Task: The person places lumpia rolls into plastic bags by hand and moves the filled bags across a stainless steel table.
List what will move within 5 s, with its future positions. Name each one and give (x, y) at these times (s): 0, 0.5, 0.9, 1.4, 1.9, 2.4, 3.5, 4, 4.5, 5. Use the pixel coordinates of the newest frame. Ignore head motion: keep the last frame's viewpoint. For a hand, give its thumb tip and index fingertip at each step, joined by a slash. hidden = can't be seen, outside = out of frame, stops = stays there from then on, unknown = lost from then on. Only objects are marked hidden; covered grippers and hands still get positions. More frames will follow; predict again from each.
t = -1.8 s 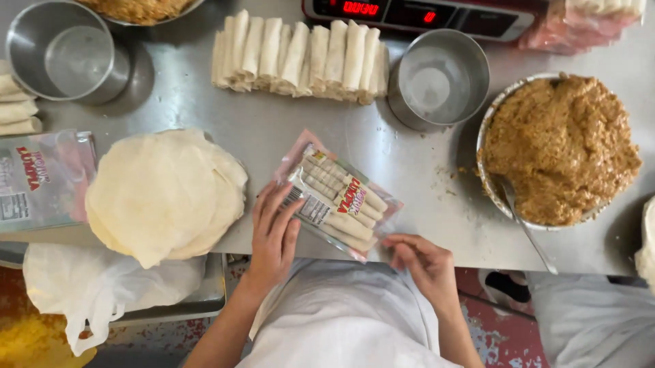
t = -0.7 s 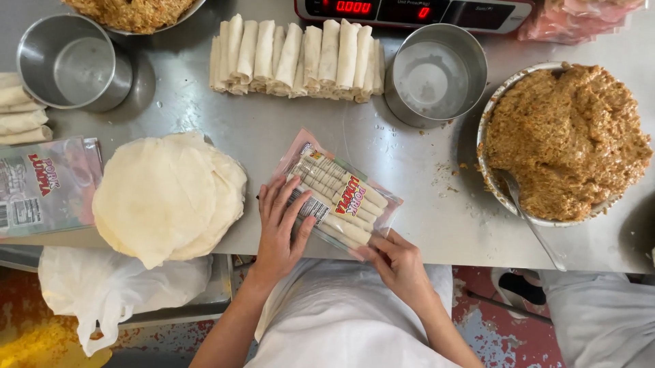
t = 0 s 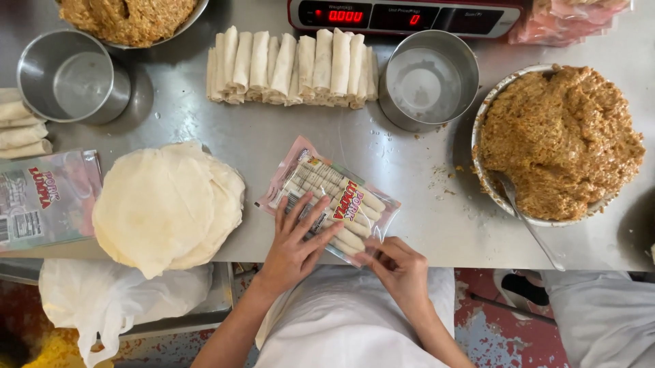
single lumpia roll: hidden hidden hidden hidden (419, 183) (361, 142) stops
single lumpia roll: hidden hidden hidden hidden (412, 197) (363, 157) stops
pair of lumpia rolls: hidden hidden hidden hidden hidden (358, 60) (411, 205) (399, 229) (389, 228) (366, 211)
left hand: (326, 238)/(343, 222) (344, 237)/(351, 218) (350, 237)/(360, 210) (351, 237)/(352, 201) (337, 126)/(347, 111) (351, 93)/(358, 65) (365, 210)/(354, 156) (320, 223)/(318, 194) (292, 209)/(290, 185) (285, 216)/(281, 192)
right hand: (360, 258)/(365, 245) (371, 244)/(375, 261) (379, 234)/(374, 228) (379, 219)/(382, 217) (436, 211)/(443, 204) (408, 147)/(395, 132) (406, 223)/(420, 188) (387, 233)/(399, 214) (389, 245)/(399, 223) (383, 228)/(407, 200)

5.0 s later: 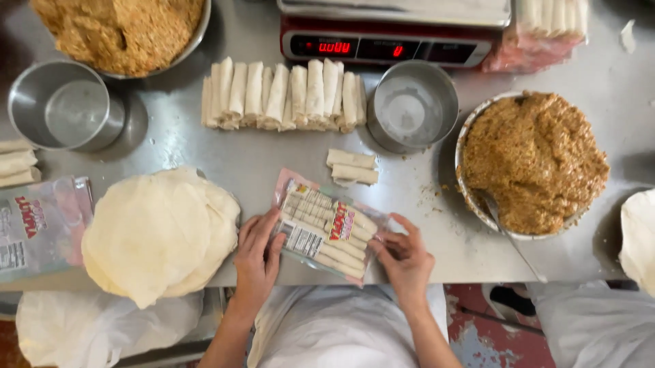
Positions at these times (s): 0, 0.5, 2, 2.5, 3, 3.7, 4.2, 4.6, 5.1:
single lumpia roll: (355, 174) (355, 174) (357, 169) (341, 163) (359, 186) (425, 123) (428, 232) (387, 247) (391, 251)
single lumpia roll: hidden hidden (426, 231) (362, 191) (371, 183) stops
left hand: (280, 234)/(276, 211) (273, 241)/(274, 221) (355, 193)/(353, 177) (343, 171)/(334, 161) (357, 198)/(349, 180) (294, 221)/(289, 195) (272, 242)/(265, 225) (271, 242)/(271, 225) (271, 241)/(273, 227)
right hand: (375, 242)/(397, 214) (380, 258)/(371, 245) (450, 234)/(453, 240) (390, 194)/(389, 183) (363, 215)/(364, 194) (440, 136)/(439, 124) (444, 249)/(450, 233) (403, 263)/(405, 250) (406, 263)/(407, 247)

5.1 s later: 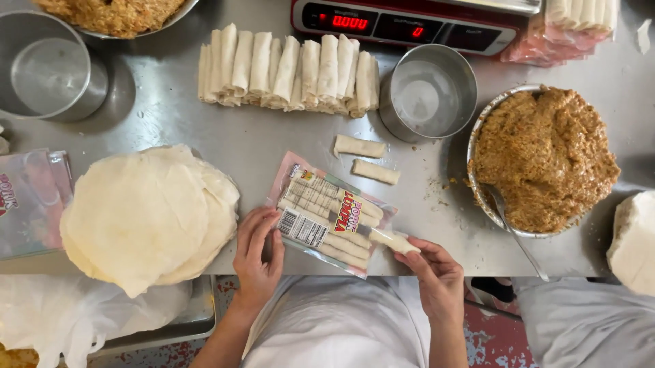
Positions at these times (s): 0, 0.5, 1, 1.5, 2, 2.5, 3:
filled plastic lumpia bag: (329, 215) (329, 214) (331, 213) (331, 213) (332, 215) (447, 175) outside
single lumpia roll: (394, 242) (371, 233) (359, 228) hidden hidden hidden hidden
left hand: (274, 230)/(277, 215) (275, 230)/(281, 216) (275, 229)/(281, 216) (273, 229)/(277, 211) (272, 230)/(277, 212) (289, 235)/(288, 217) (286, 229)/(284, 210)
right hand: (409, 255)/(410, 239) (382, 246)/(404, 223) (373, 239)/(395, 213) (393, 255)/(374, 251) (388, 243)/(380, 245) (523, 181)/(503, 205) (496, 24)/(475, 30)

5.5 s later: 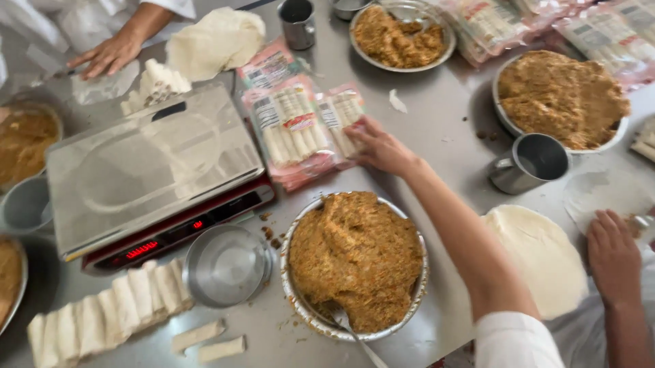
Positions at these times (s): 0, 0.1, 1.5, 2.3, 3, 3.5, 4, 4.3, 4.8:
right hand: (354, 161)/(345, 129) (365, 161)/(359, 126) outside outside outside outside outside outside outside

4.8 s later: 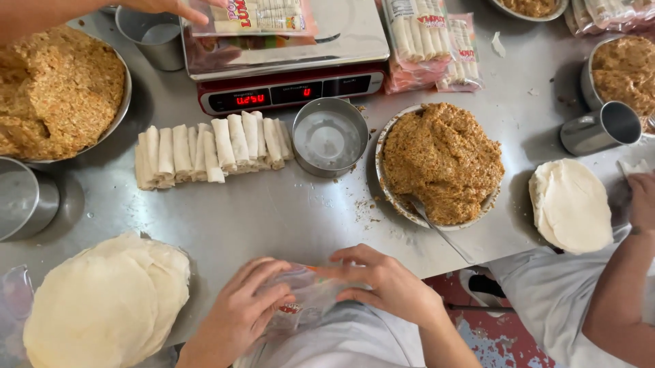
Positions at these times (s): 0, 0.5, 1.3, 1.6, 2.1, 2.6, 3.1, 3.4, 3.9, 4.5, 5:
empty plastic lumpia bag: (305, 294) (289, 213) (335, 289) (347, 288) (278, 255) (255, 255) stops
bunch of lumpia rolls: hidden hidden hidden hidden hidden (232, 121) (288, 202) (283, 202) (274, 207) (298, 194) (259, 250)
single lumpia roll: hidden hidden hidden hidden hidden hidden (169, 144) (194, 225) (249, 251) (237, 252) (239, 260)
left hand: (290, 300)/(287, 300) (329, 300)/(314, 255) (298, 240)/(308, 239) (303, 256)/(314, 253) (241, 228)/(239, 213) (216, 216)/(211, 200) (189, 151)/(181, 141) (187, 225)/(189, 206) (250, 249)/(249, 229) (223, 252)/(235, 228) (239, 253)/(251, 226)
right hand: (339, 291)/(320, 272) (315, 259)/(302, 256) (329, 266)/(308, 261) (327, 277)/(314, 272) (307, 196)/(301, 191) (249, 134)/(233, 131) (315, 213)/(306, 196) (294, 211)/(302, 203) (295, 217)/(278, 206) (301, 207)/(304, 179) (280, 256)/(277, 227)

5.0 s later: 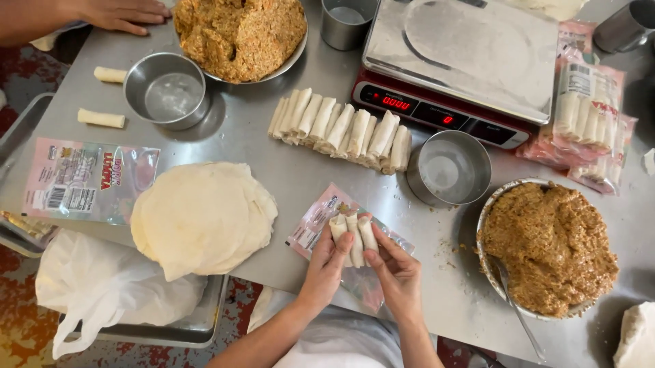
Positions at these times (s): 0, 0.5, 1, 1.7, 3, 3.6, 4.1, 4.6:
bunch of lumpia rolls: (355, 239) (360, 235) (403, 229) (400, 203) (429, 204) (400, 224) (409, 233) (450, 302)
left hand: (349, 235)/(360, 216) (340, 231)/(356, 209) (381, 142)/(356, 137) (386, 198)/(395, 179) (356, 173)/(364, 160) (385, 220)/(391, 214) (397, 236)/(402, 201) (391, 276)/(388, 274)
right hand: (367, 254)/(373, 227) (365, 254)/(380, 225) (405, 244)/(416, 215) (402, 225)/(425, 197) (420, 225)/(461, 198) (402, 248)/(435, 216) (388, 255)/(442, 222) (443, 321)/(476, 291)

